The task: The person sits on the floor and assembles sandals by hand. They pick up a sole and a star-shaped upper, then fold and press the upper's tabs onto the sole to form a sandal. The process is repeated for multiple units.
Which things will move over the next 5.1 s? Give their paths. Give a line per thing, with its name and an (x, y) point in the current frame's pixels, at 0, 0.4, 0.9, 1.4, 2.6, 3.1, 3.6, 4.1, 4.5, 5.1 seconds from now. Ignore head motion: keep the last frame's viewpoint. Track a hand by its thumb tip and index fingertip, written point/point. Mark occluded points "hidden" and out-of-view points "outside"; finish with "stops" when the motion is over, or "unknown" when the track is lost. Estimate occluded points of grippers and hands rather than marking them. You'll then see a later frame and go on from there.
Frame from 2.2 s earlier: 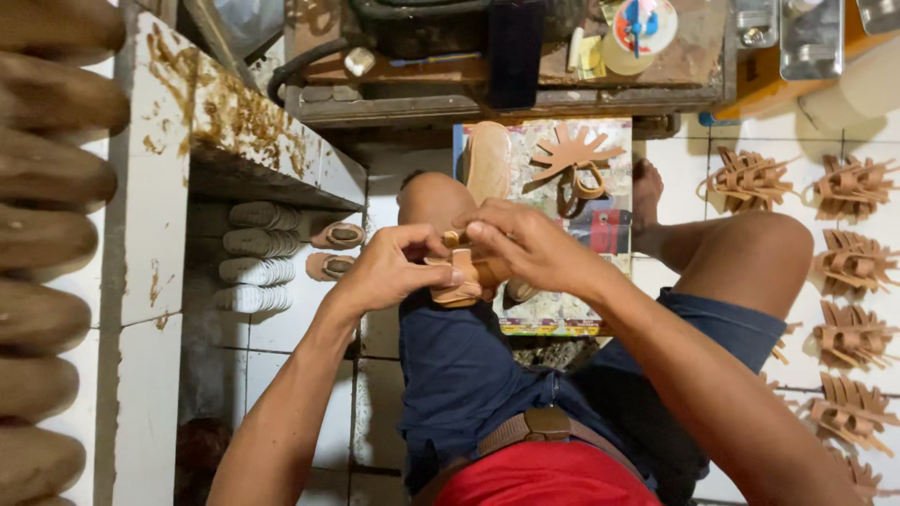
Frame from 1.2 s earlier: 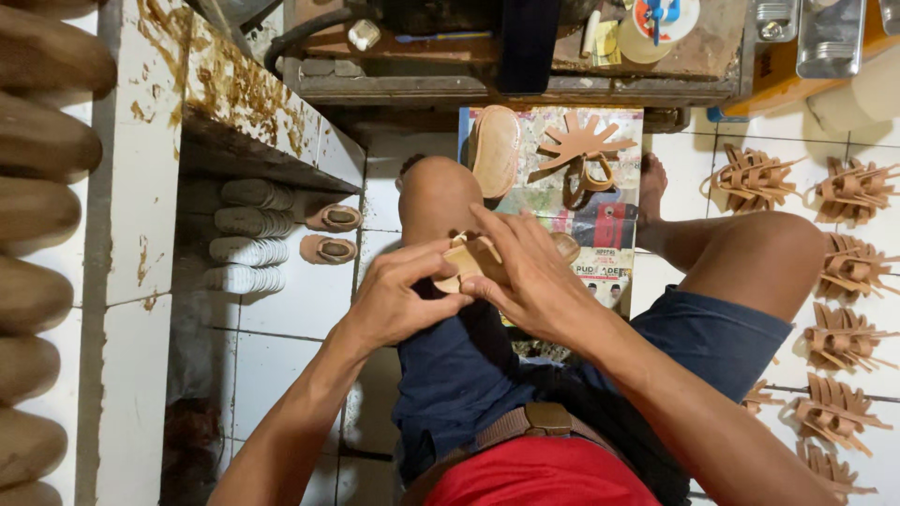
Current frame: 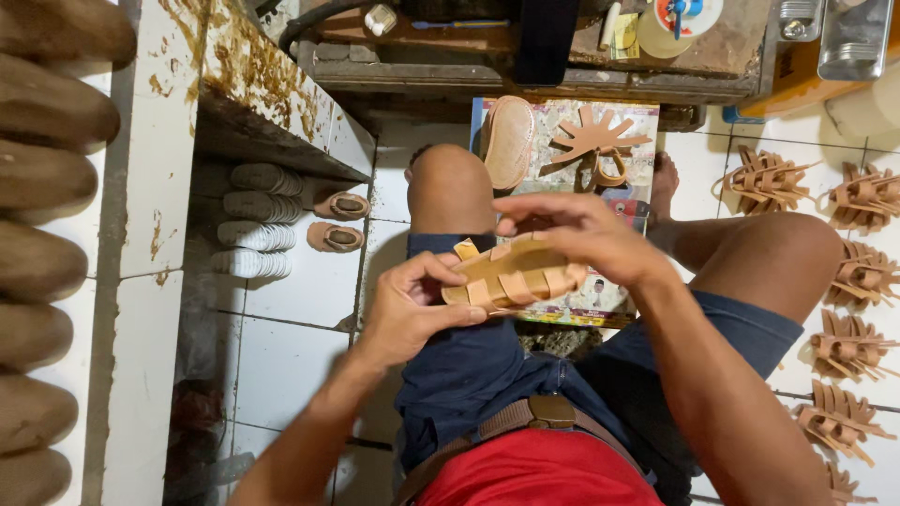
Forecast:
tan sandal assembled on a last: (513, 275) (520, 252) (550, 264) (545, 269) (458, 264) (462, 272) (530, 214) (540, 211) (538, 218) (518, 219)
left hand: (473, 313)/(460, 289) (477, 294)/(534, 267) (501, 288)/(573, 280) (493, 286)/(529, 285) (457, 286)/(447, 270) (460, 293)/(457, 248) (527, 276)/(466, 239) (524, 270)/(519, 193) (528, 265)/(518, 202) (494, 223)/(507, 185)
right hand: (522, 256)/(492, 213) (507, 191)/(502, 210) (533, 196)/(529, 210) (545, 244)/(556, 212) (487, 271)/(463, 253) (461, 256)/(451, 228) (544, 253)/(537, 198) (565, 252)/(550, 194) (548, 258)/(549, 198) (540, 212)/(528, 177)

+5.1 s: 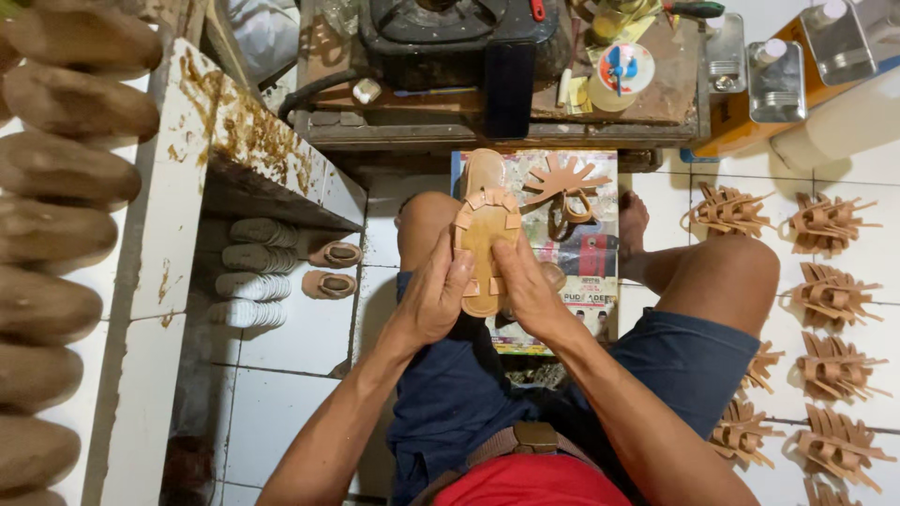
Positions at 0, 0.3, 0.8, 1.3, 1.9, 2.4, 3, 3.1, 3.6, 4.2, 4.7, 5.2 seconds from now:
tan sandal assembled on a last: (487, 250) (464, 245) (444, 262) (457, 274) (476, 268) (483, 276) (498, 283) (501, 284) (460, 341) (305, 319) (295, 301) (319, 313)
wooden shoe last: (551, 277) (551, 277) (551, 277) (551, 277) (551, 277) (551, 277) (551, 277) (551, 277) (551, 277) (551, 277) (474, 258) (518, 256)
left hand: (464, 254)/(475, 222) (436, 217)/(462, 203) (437, 244)/(441, 238) (433, 274)/(439, 234) (411, 246)/(466, 223) (423, 247)/(476, 228) (441, 250)/(497, 232) (443, 243)/(497, 226) (416, 376)/(437, 307) (283, 282)/(268, 292) (298, 272)/(265, 302) (480, 173)/(455, 142)
right hand: (505, 243)/(496, 215) (499, 215)/(480, 188) (457, 257)/(448, 207) (480, 296)/(474, 259) (513, 327)/(499, 330) (507, 329)/(497, 331) (506, 342)/(499, 339) (512, 343)/(505, 342) (504, 315)/(488, 338) (520, 247)/(519, 257) (498, 280)/(516, 262) (522, 286)/(543, 261)

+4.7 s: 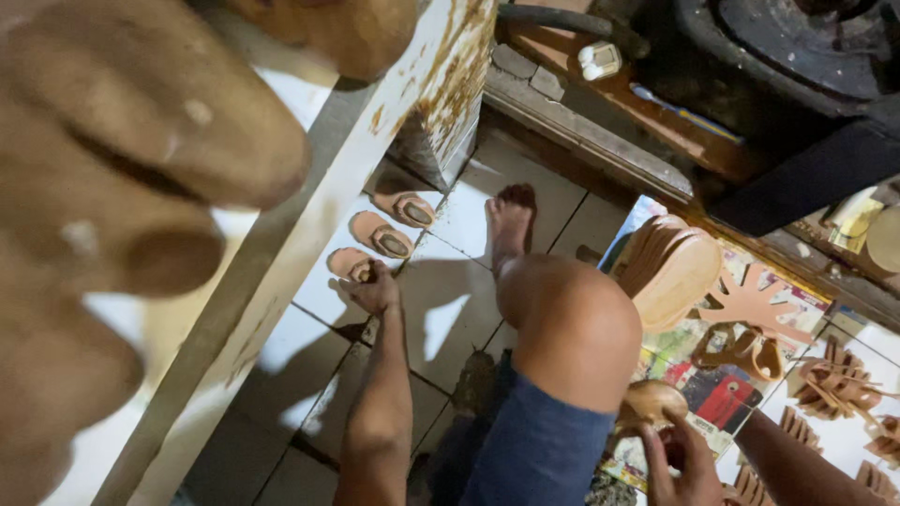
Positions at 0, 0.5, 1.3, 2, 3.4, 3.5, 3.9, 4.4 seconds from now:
tan sandal assembled on a last: (353, 266) (373, 291) stops
wooden shoe last: (650, 405) (645, 408) (731, 486) (787, 496) (721, 438) (748, 455) outside outside
tan star-shaped upper: (750, 306) (750, 306) (750, 306) (750, 306) (745, 330) (711, 385) outside (767, 486)
flat tan sole: (678, 280) (678, 280) (705, 303) (694, 394) (721, 355) (753, 382) outside hidden
left hand: (377, 242)/(322, 259) (800, 371)/(792, 300) (814, 380)/(782, 323) (797, 482)/(792, 428) outside/(793, 407) outside/(833, 426) outside outside
right hand: (641, 418)/(666, 398) (671, 449)/(702, 420) outside outside (841, 470)/(853, 460) (778, 501)/(798, 505) outside outside

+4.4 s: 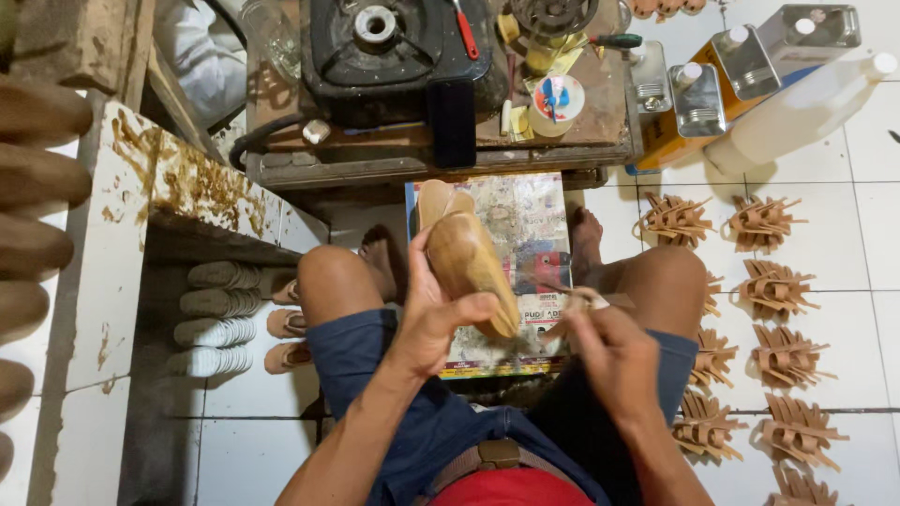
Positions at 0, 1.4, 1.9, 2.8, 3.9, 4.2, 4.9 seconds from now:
wooden shoe last: (472, 274) (506, 397) (502, 477) (498, 502) (515, 487) stops
tan star-shaped upper: (584, 302) (512, 354) (506, 452) (507, 469) (515, 474) (517, 472) (505, 480)
left hand: (491, 302)/(448, 223) (525, 417)/(525, 333) (518, 505)/(511, 403) outside/(518, 444) (509, 474)/(503, 431) (510, 475)/(501, 433) (502, 481)/(490, 442)
right hand: (573, 320)/(578, 320) (540, 361)/(550, 342) (529, 457)/(532, 444) (520, 476)/(518, 446) (525, 472)/(514, 443) (523, 472)/(512, 443) (524, 481)/(515, 413)

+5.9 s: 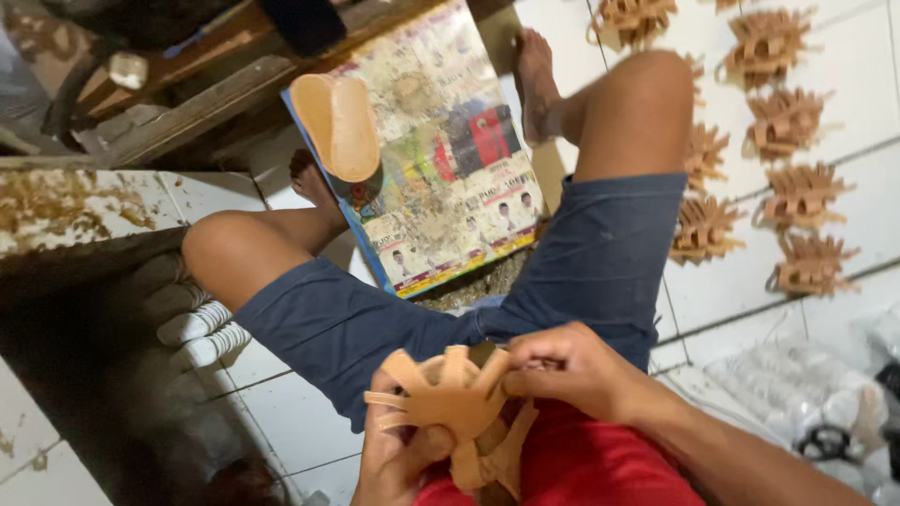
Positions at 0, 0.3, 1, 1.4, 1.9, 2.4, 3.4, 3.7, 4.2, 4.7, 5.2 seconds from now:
wooden shoe last: (481, 439) (469, 428) (484, 423) (477, 425) (479, 426) (475, 437) (464, 455) (458, 452) (447, 466) (487, 430) (524, 423)
tan star-shaped upper: (453, 402) (470, 393) (474, 386) (469, 386) (460, 392) (443, 410) (441, 446) (433, 444) (447, 486) (483, 402) (533, 390)
flat tan sole: hidden hidden hidden hidden hidden (445, 371) (430, 405) (424, 399) (439, 435) hidden hidden
left hand: (442, 435)/(430, 369) (462, 429)/(454, 366) (474, 431)/(458, 371) (458, 427)/(456, 366) (451, 435)/(441, 373) (435, 437)/(425, 370) (422, 483)/(418, 409) (420, 473)/(412, 398) (433, 499)/(413, 426) (475, 450)/(466, 373) (498, 419)/(484, 393)
right hand: (511, 381)/(490, 375) (511, 433)/(492, 305) (489, 405)/(477, 368) (482, 406)/(470, 374) (498, 403)/(481, 369) (499, 388)/(493, 392) (483, 417)/(477, 420) (485, 411)/(487, 417) (487, 450)/(414, 395) (507, 447)/(469, 338) (548, 412)/(515, 354)

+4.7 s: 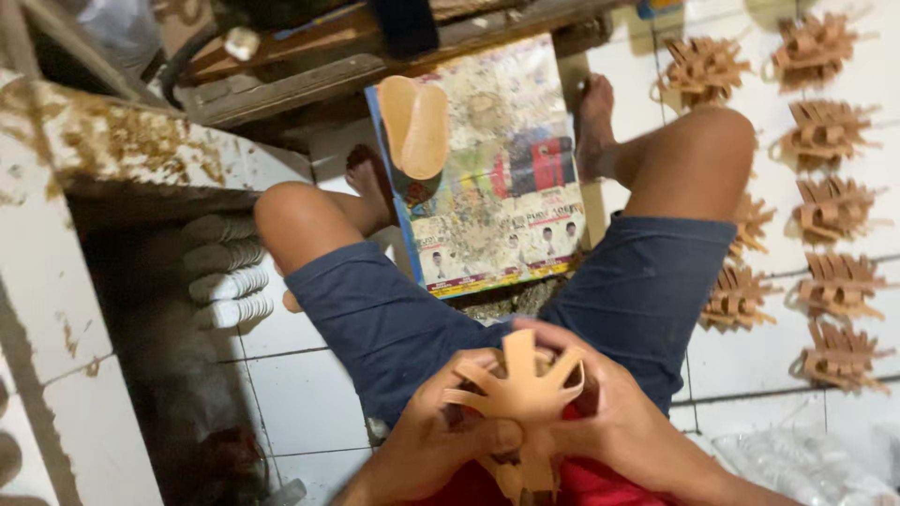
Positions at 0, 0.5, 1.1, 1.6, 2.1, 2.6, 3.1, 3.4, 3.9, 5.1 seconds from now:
wooden shoe last: (523, 422) (559, 423) (526, 405) (531, 410) (558, 424) (531, 412) (510, 427) (518, 420) (509, 417) (512, 455)
tan star-shaped upper: (523, 395) (572, 393) (540, 355) (549, 366) (582, 401) (544, 383) (527, 397) (537, 408) (525, 406) (532, 459)
left hand: (511, 437)/(509, 366) (533, 415)/(520, 390) (481, 359)/(494, 353) (495, 367)/(509, 363) (520, 386)/(536, 360) (497, 424)/(494, 320) (515, 407)/(509, 366) (523, 422)/(514, 376) (515, 421)/(508, 370) (521, 483)/(508, 430)
right hand: (540, 441)/(518, 333) (589, 413)/(557, 359) (545, 368)/(527, 323) (568, 374)/(549, 316) (620, 412)/(582, 360) (556, 413)/(548, 313) (537, 356)/(547, 347) (525, 347)/(536, 359) (543, 351)/(530, 318) (565, 456)/(545, 432)

